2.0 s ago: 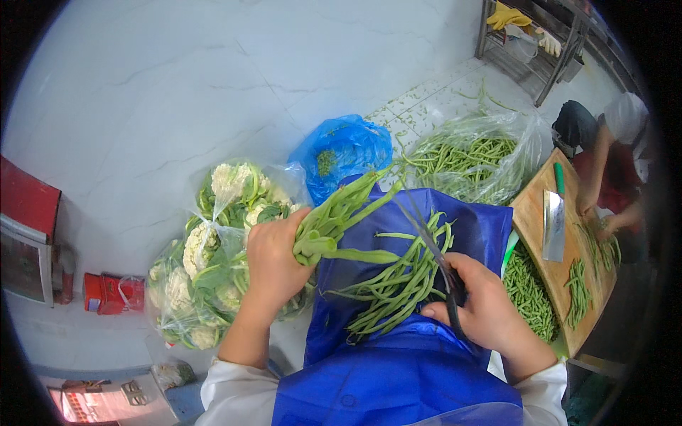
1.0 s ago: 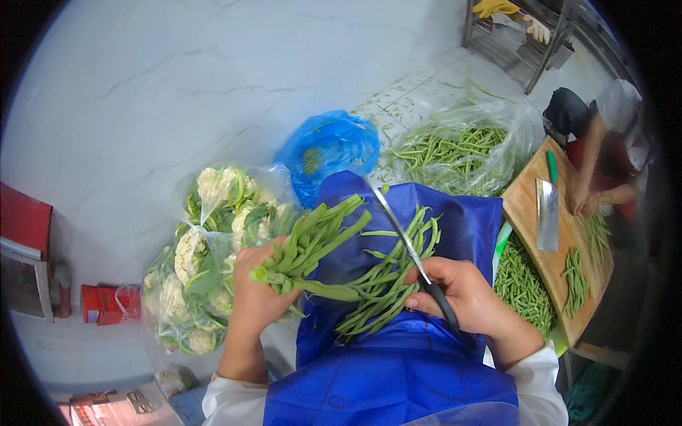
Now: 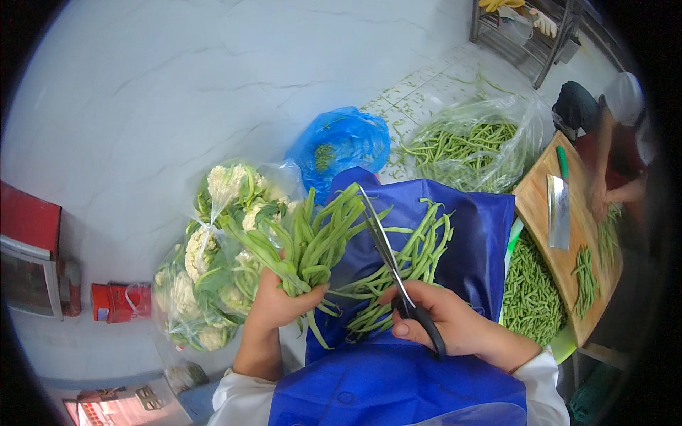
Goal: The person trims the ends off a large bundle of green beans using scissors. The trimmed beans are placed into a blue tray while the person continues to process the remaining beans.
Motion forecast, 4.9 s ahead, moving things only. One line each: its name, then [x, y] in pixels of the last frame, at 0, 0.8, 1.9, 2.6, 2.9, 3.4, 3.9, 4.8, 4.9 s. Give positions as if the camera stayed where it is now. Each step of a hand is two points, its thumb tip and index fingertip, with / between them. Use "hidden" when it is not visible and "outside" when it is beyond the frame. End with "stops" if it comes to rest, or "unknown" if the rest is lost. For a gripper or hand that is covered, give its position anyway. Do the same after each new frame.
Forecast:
bunch of green beans: [303, 253] [297, 253] [299, 251] [315, 258] [312, 255] [323, 255] [330, 255] [335, 259] [334, 261]
black-handled scissors: [401, 290] [417, 292] [433, 285] [417, 294] [413, 315] [408, 306] [408, 285] stops
left hand: [325, 286]/[317, 258] [320, 288]/[314, 262] [315, 281]/[304, 258] [307, 269]/[295, 250] [309, 272]/[301, 250] [316, 276]/[311, 256] [317, 277]/[310, 255] [320, 276]/[313, 255] [324, 279]/[317, 257]
right hand: [389, 334]/[384, 305] [400, 328]/[408, 297] [409, 336]/[421, 292] [410, 333]/[425, 309] [406, 360]/[413, 330] [405, 353]/[405, 321] [407, 330]/[418, 287] [414, 333]/[427, 288] [413, 329]/[427, 285]

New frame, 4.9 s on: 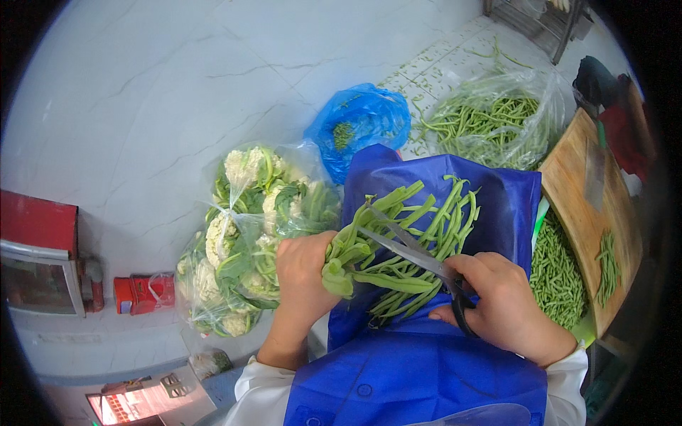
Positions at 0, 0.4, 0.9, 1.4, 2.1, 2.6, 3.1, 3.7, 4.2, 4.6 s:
bunch of green beans: [357, 243] [365, 243] [351, 238] [355, 235] [356, 218] [307, 194] [313, 197] [336, 209] [307, 195] [298, 195]
black-handled scissors: [437, 268] [435, 264] [433, 280] [439, 260] [425, 301] [436, 291] [448, 265] [447, 240] [444, 292] [418, 307]
left hand: [347, 262]/[339, 239] [353, 262]/[346, 239] [352, 269]/[347, 245] [359, 271]/[352, 245] [342, 236]/[325, 217] [313, 225]/[300, 208] [275, 171]/[294, 167] [313, 174]/[331, 176] [292, 176]/[306, 175] [281, 180]/[304, 174]
right hand: [439, 315]/[454, 268] [435, 310]/[447, 273] [440, 318]/[455, 289] [457, 292]/[467, 263] [422, 343]/[431, 312] [426, 338]/[430, 307] [431, 313]/[449, 265] [448, 286]/[454, 233] [471, 374]/[428, 316] [454, 366]/[420, 350]

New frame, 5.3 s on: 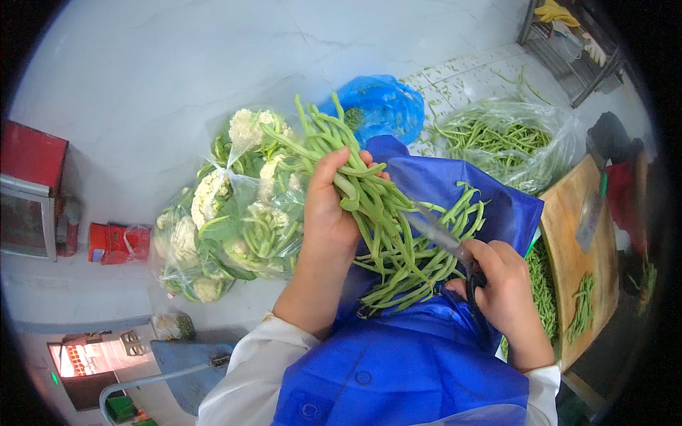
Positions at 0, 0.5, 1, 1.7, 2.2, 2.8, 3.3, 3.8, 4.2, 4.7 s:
bunch of green beans: [354, 181] [348, 185] [357, 191] [353, 192] [327, 177] [330, 167] [336, 176] [351, 169] [358, 174] [340, 177]
black-handled scissors: [456, 249] [452, 254] [451, 255] [451, 291] [459, 302] [438, 281] [435, 272] [439, 266] [439, 267] [427, 271]
left hand: [342, 147]/[357, 154] [335, 150]/[349, 154] [347, 156]/[361, 160] [327, 147]/[349, 151] [300, 148]/[318, 149] [298, 137]/[314, 134] [299, 141]/[323, 139] [318, 145]/[345, 140] [330, 144]/[352, 144] [313, 149]/[336, 147]
right hand: [453, 285]/[468, 250] [449, 287]/[463, 255] [458, 281]/[470, 245] [445, 315]/[466, 271] [455, 366]/[442, 317] [430, 324]/[445, 274] [427, 305]/[444, 273] [421, 302]/[437, 270] [421, 309]/[435, 278] [404, 302]/[425, 279]

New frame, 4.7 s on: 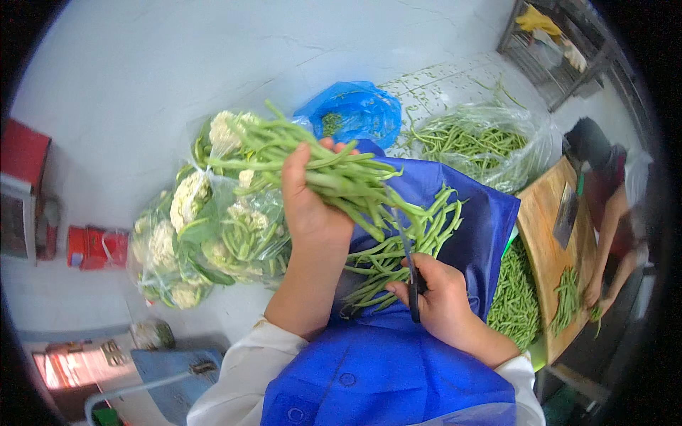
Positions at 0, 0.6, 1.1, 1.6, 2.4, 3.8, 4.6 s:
bunch of green beans: [325, 173] [323, 182] [333, 190] [332, 191] [339, 189] [276, 177] [260, 164]
black-handled scissors: [410, 266] [423, 300] [427, 256] [434, 264] [421, 276] [406, 300] [393, 302]
left hand: [300, 145]/[322, 144] [289, 142]/[313, 141] [308, 142]/[331, 143] [308, 142]/[331, 142] [308, 147]/[332, 139] [245, 132]/[277, 109] [207, 142]/[229, 108]
right hand: [388, 298]/[408, 275] [408, 321]/[425, 290] [451, 278]/[453, 244] [467, 283]/[462, 251] [407, 323]/[418, 285] [415, 357]/[396, 323] [390, 364]/[370, 331]

